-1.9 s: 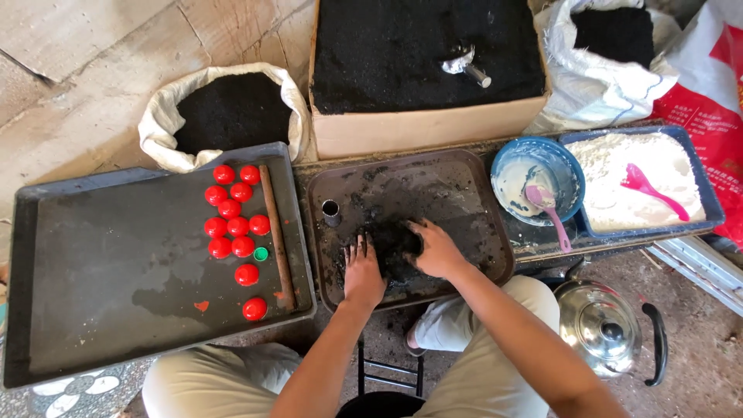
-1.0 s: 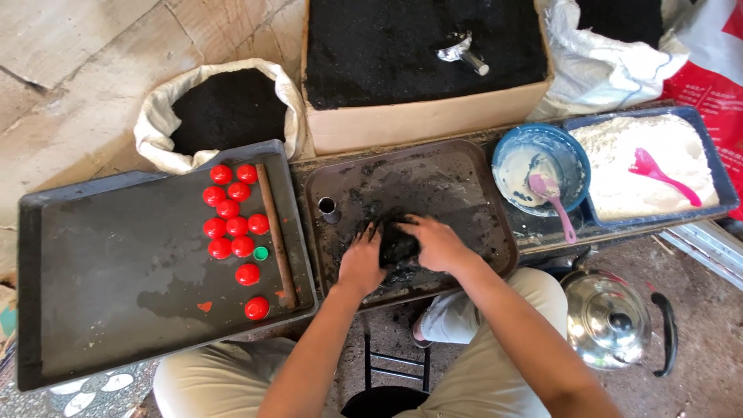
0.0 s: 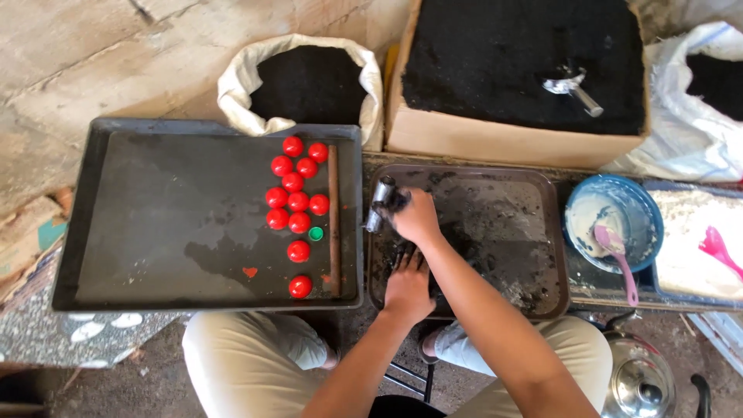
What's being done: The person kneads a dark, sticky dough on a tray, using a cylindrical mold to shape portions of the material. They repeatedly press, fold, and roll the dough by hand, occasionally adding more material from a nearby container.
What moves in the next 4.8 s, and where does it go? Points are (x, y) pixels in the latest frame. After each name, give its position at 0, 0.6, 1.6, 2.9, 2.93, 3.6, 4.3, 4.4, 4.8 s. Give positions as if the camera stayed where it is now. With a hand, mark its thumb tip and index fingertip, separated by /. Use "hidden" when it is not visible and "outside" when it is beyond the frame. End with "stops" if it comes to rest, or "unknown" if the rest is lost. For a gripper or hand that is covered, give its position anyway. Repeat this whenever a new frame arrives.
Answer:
black dough lump: (446, 247) (446, 247) (473, 267) (450, 259) (450, 258) (461, 247) (450, 248) stops
metal cylindrical mold: (378, 204) (343, 207) (353, 206) stops
left hand: (432, 303)/(427, 259) (427, 295)/(419, 269) (431, 292)/(431, 244) (421, 258)/(427, 234) (421, 261)/(425, 234) (449, 257)/(436, 226) (432, 254)/(425, 232) (431, 253)/(425, 234) (432, 244)/(429, 249)
right hand: (379, 210)/(391, 212) (342, 195)/(352, 201) (508, 300)/(491, 247) (473, 264)/(461, 240) (473, 263)/(462, 239) (463, 250)/(468, 224) (449, 247)/(452, 231) (447, 245)/(450, 233) (450, 235)/(459, 239)

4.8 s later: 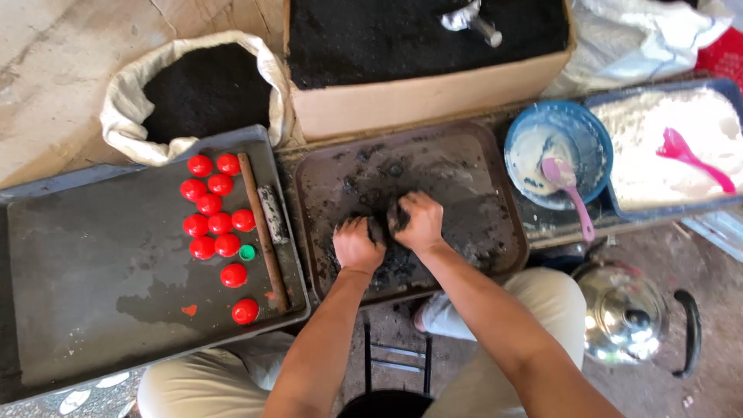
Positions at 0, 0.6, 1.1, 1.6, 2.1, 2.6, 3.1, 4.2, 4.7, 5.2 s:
black dough lump: (387, 230) (387, 243) (375, 235) (375, 230) (388, 230) (384, 211) (395, 219) (386, 229) (381, 226) (384, 235)
left hand: (374, 227)/(372, 233) (366, 257)/(355, 220) (376, 245)/(357, 220) (360, 239)/(352, 220) (369, 212)/(340, 196) (365, 200)/(345, 173) (388, 203)/(386, 177) (382, 238)/(372, 210) (371, 222)/(363, 207) (348, 240)/(328, 232)
right hand: (389, 213)/(400, 214) (414, 266)/(383, 225) (390, 253)/(371, 220) (372, 248)/(384, 226) (406, 230)/(409, 198) (394, 181)/(390, 164) (410, 240)/(408, 188) (398, 241)/(389, 210) (387, 220)/(390, 218) (405, 244)/(404, 203)

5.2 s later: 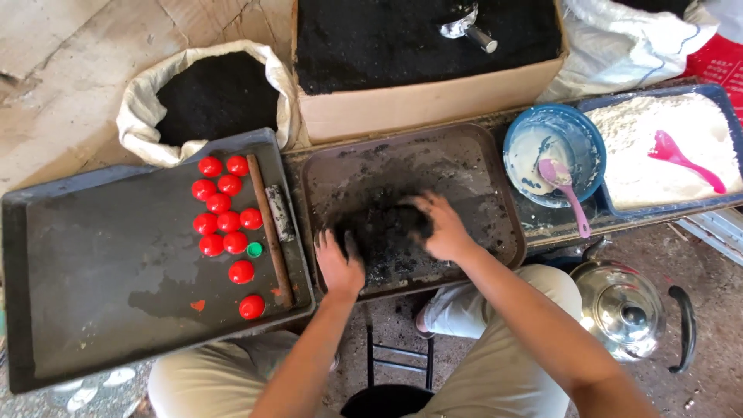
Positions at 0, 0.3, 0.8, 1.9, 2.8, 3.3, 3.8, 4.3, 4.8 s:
left hand: (351, 237)/(331, 231) (361, 249)/(333, 230) (368, 220)/(358, 213) (358, 293)/(345, 251) (393, 267)/(352, 252) (395, 238)/(389, 229) (344, 277)/(354, 231) (356, 250)/(356, 228) (384, 271)/(374, 214)
right hand: (406, 240)/(404, 200) (412, 209)/(412, 187) (397, 209)/(392, 188) (473, 263)/(464, 235) (416, 242)/(416, 199) (407, 250)/(409, 198) (414, 270)/(396, 215) (395, 254)/(393, 208) (433, 243)/(404, 200)

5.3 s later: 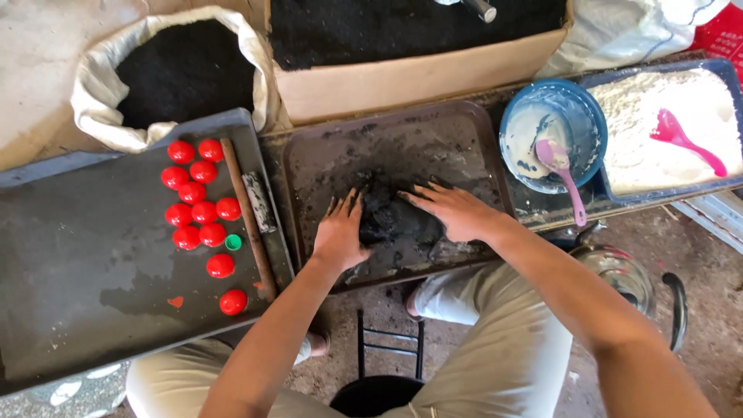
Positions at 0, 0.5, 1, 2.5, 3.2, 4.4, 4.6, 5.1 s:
black dough lump: (395, 217) (388, 209) (381, 209) (396, 192) (378, 187) (373, 200) stops
left hand: (371, 250)/(361, 195) (366, 240)/(360, 200) (345, 267)/(340, 202) (390, 217)/(378, 175) (385, 192)/(377, 185) (361, 196)/(352, 184) stops
right hand: (454, 227)/(407, 196) (409, 231)/(404, 195) (428, 244)/(408, 183) (385, 210)/(395, 161) (391, 174)/(400, 169) (363, 194)/(367, 187) (368, 191)/(374, 192) (377, 189)/(383, 179)

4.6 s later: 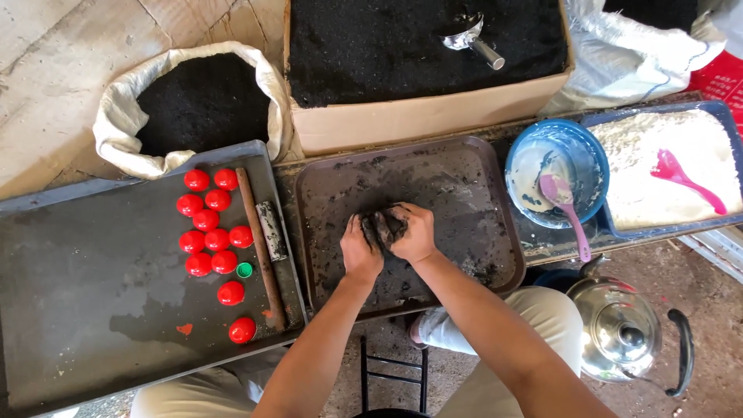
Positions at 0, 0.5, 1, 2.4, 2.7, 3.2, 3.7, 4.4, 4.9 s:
black dough lump: (383, 228) (382, 223) (405, 242) (415, 205) (404, 218) (408, 221) (394, 216) (390, 230) (387, 251)
left hand: (369, 224)/(362, 211) (369, 228)/(359, 212) (381, 249)/(365, 222) (399, 199)/(392, 203) (393, 267)/(376, 214) (403, 244)/(398, 203) (395, 237)/(391, 219) (390, 237)/(377, 214) (378, 312)/(383, 283)
right hand: (378, 219)/(384, 221) (387, 218)/(394, 209) (408, 244)/(414, 218) (424, 205)/(422, 204) (416, 216)/(413, 191) (415, 201)/(404, 194) (402, 203)/(402, 208) (390, 216)/(387, 211) (405, 240)/(402, 230)

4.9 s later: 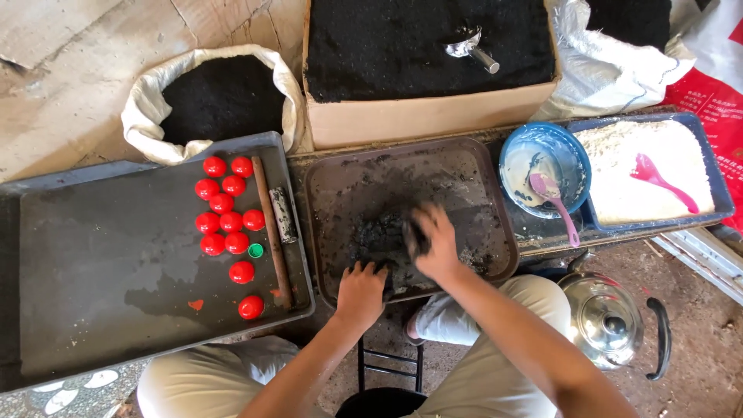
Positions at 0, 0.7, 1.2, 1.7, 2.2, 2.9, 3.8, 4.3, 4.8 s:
black dough lump: (389, 238) (393, 240) (394, 238) (398, 232) (393, 230) (391, 215) (389, 217) (394, 228) (395, 217)
left hand: (378, 298)/(384, 272) (372, 289)/(373, 268) (360, 267)/(354, 244) (400, 246)/(390, 210) (387, 254)/(384, 215) (388, 235)/(381, 208) (398, 234)/(368, 200) (394, 259)/(385, 214) (392, 242)/(388, 216)
right hand: (407, 224)/(405, 215) (403, 291)/(393, 270) (419, 282)/(411, 271) (406, 251)/(401, 209) (409, 254)/(395, 207) (387, 204)/(394, 199) (405, 220)/(397, 197) (394, 227)/(395, 205) (400, 202)/(405, 214)

